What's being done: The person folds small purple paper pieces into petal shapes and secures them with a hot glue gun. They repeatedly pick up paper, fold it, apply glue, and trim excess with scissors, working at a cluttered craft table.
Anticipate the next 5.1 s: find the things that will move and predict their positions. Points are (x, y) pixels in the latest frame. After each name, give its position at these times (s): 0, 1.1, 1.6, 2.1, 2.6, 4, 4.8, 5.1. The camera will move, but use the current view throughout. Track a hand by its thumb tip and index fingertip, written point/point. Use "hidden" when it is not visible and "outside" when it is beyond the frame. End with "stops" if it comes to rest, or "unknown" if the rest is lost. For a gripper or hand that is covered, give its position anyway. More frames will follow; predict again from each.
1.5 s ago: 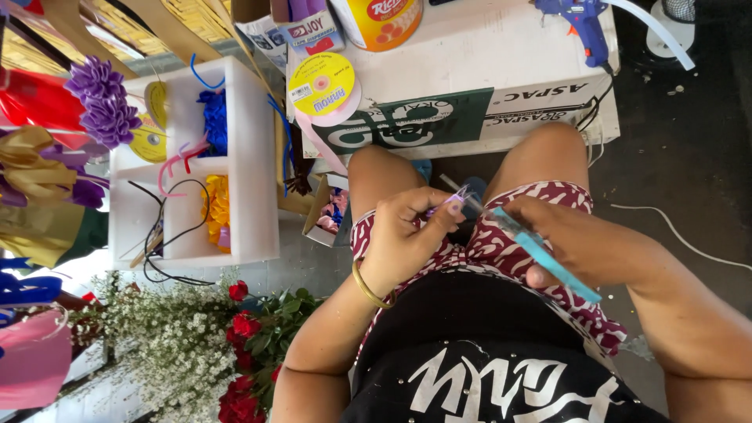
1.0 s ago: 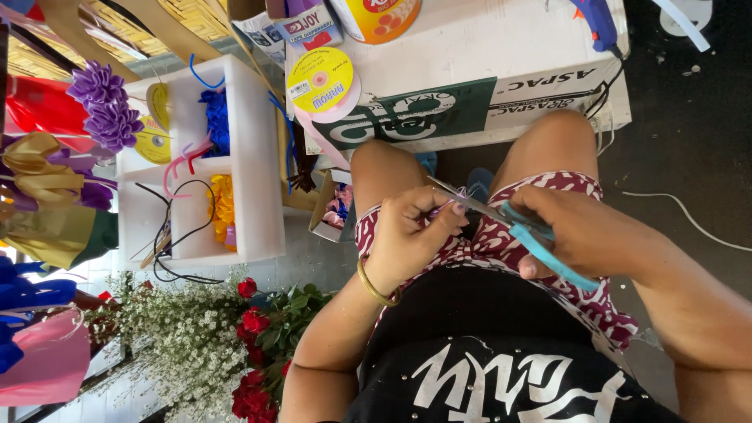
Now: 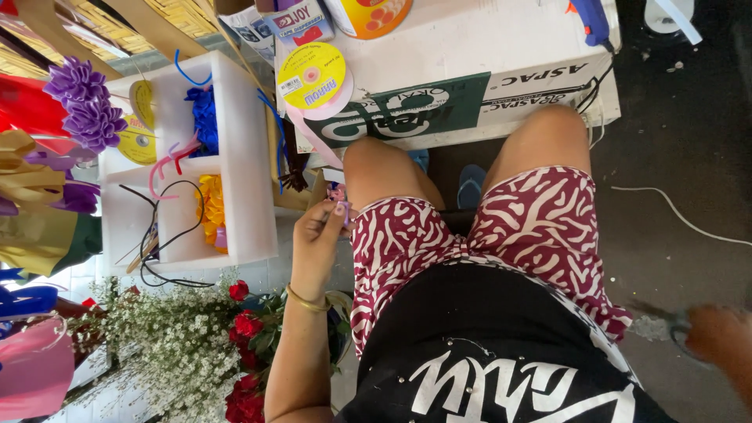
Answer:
blue-handled scissors: (674, 322) (483, 41) (502, 38) stops
folded purple petal piece: (342, 208) (382, 172) (382, 116) hidden hidden hidden hidden hidden
folded purple petal piece: hidden hidden hidden hidden hidden (466, 271) (479, 257) (480, 256)
left hand: (342, 207)/(354, 211) (377, 182)/(379, 163) (360, 153)/(353, 140) (292, 123)/(311, 112) outside (454, 248)/(455, 263) (457, 248)/(468, 255) (461, 253)/(469, 253)
right hand: (683, 333)/(692, 324) (487, 55)/(496, 32) (397, 109)/(394, 104) outside (523, 159)/(528, 155) (479, 256)/(457, 263) (475, 246)/(482, 266) (475, 241)/(482, 265)

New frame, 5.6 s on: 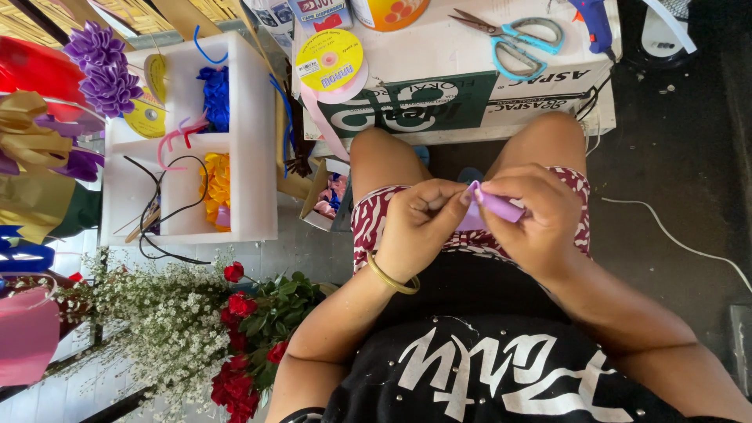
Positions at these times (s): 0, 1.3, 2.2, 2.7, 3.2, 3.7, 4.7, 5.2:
blue hot glue gun: (592, 12) (592, 12) (592, 12) (592, 12) (592, 12) (592, 12) (592, 12) outside
folded purple petal piece: (486, 207) (475, 206) (480, 256) (481, 221) (477, 195) (477, 209) (474, 212) (462, 212)
left hand: (469, 193)/(478, 191) (465, 188)/(473, 194) (464, 244)/(470, 245) (457, 217)/(459, 220) (455, 209)/(459, 184) (467, 202)/(471, 198) (461, 211)/(461, 203) (439, 210)/(445, 213)
right hand: (480, 190)/(477, 186) (477, 191)/(482, 201) (466, 242)/(475, 245) (486, 202)/(473, 201) (478, 198)/(485, 216) (472, 211)/(487, 223) (481, 202)/(493, 224) (580, 33)/(616, 16)

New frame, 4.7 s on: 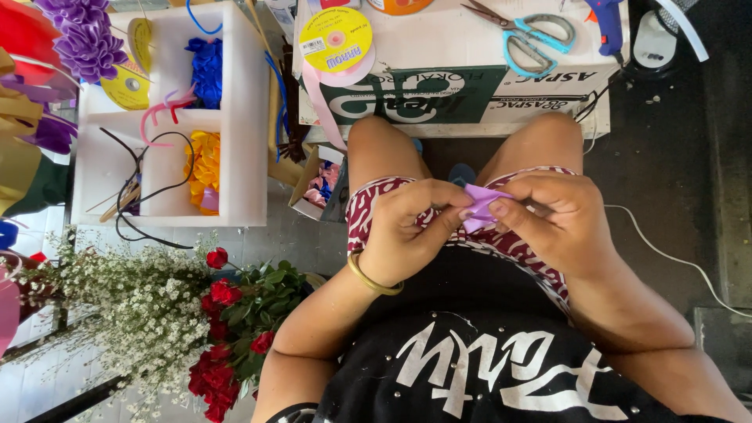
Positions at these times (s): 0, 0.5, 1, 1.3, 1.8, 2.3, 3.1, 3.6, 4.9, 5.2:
blue hot glue gun: (605, 12) outside (662, 61) (620, 247) (586, 248) (594, 246) (688, 85) (596, 0) (584, 15) (584, 15)
folded purple petal piece: (482, 208) (470, 207) (466, 201) (480, 204) (479, 211) (476, 207) (472, 209) (485, 230) (491, 225) (491, 225)
left hand: (468, 206)/(470, 198) (446, 204)/(453, 208) (444, 200)/(451, 204) (448, 204)/(468, 204) (452, 209)/(476, 207) (449, 208)/(467, 205) (444, 207)/(457, 208) (466, 228)/(432, 223) (479, 219)/(482, 207) (481, 219)/(482, 206)
right hand: (490, 198)/(500, 221) (583, 36)/(618, 23) (640, 75)/(637, 56) (593, 256)/(620, 227) (568, 265)/(593, 230) (572, 257)/(601, 229) (657, 101)/(653, 106) (581, 12)/(605, 3) (504, 213)/(506, 207) (502, 217)/(501, 201)

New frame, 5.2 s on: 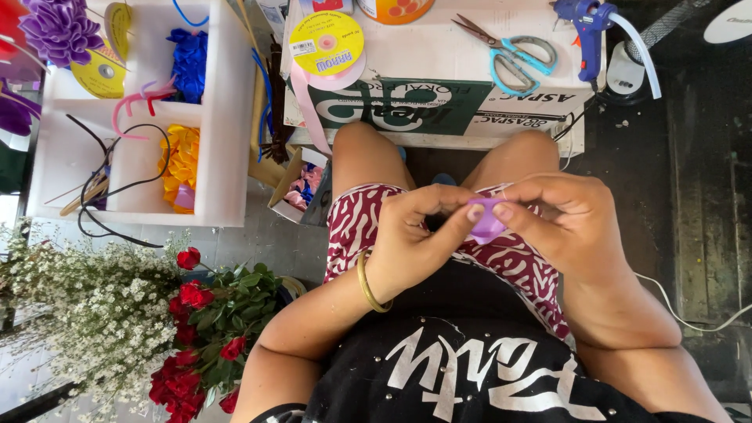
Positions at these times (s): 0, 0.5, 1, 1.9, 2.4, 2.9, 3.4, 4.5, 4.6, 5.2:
folded purple petal piece: (486, 220) (481, 226) (496, 212) (497, 207) (497, 210) (498, 211) (477, 217) (464, 207) (463, 209) (462, 196)
left hand: (478, 213)/(480, 200) (469, 207)/(474, 208) (366, 169)/(387, 221) (437, 195)/(444, 163) (428, 192)/(441, 208) (445, 210)/(440, 210) (469, 220)/(475, 210) (490, 219)/(476, 232) (492, 221)/(476, 235) (460, 190)/(466, 182)
right hand: (496, 213)/(496, 198) (491, 213)/(499, 219) (515, 203)/(514, 192) (516, 204)/(521, 188) (515, 206)/(519, 193) (517, 206)/(524, 193) (507, 208)/(503, 201) (479, 194)/(479, 212) (480, 194)/(480, 214) (480, 194)/(477, 186)

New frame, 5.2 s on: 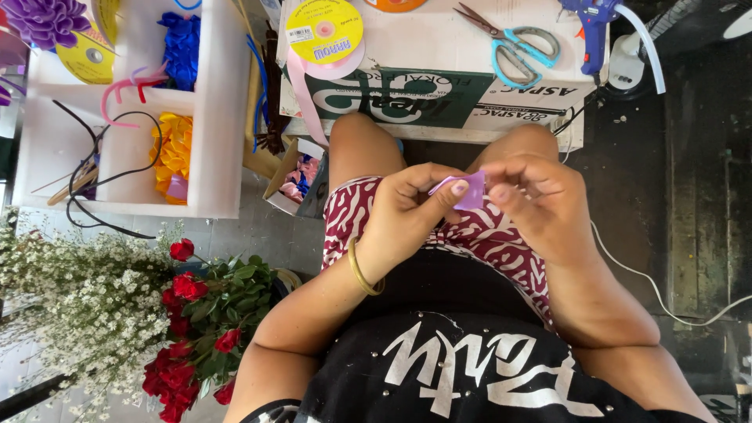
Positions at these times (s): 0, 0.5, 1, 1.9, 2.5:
blue hot glue gun: (593, 16) (593, 16) (584, 10) (548, 220) (544, 219)
folded purple petal piece: (464, 190) (449, 178) (442, 174) stops
left hand: (463, 184)/(469, 176) (445, 178)/(448, 178) (433, 174)/(447, 177) stops
right hand: (483, 189)/(479, 180) (553, 116)/(541, 141) (567, 27)/(584, 21) (545, 233)/(561, 218) (541, 230)/(561, 220)

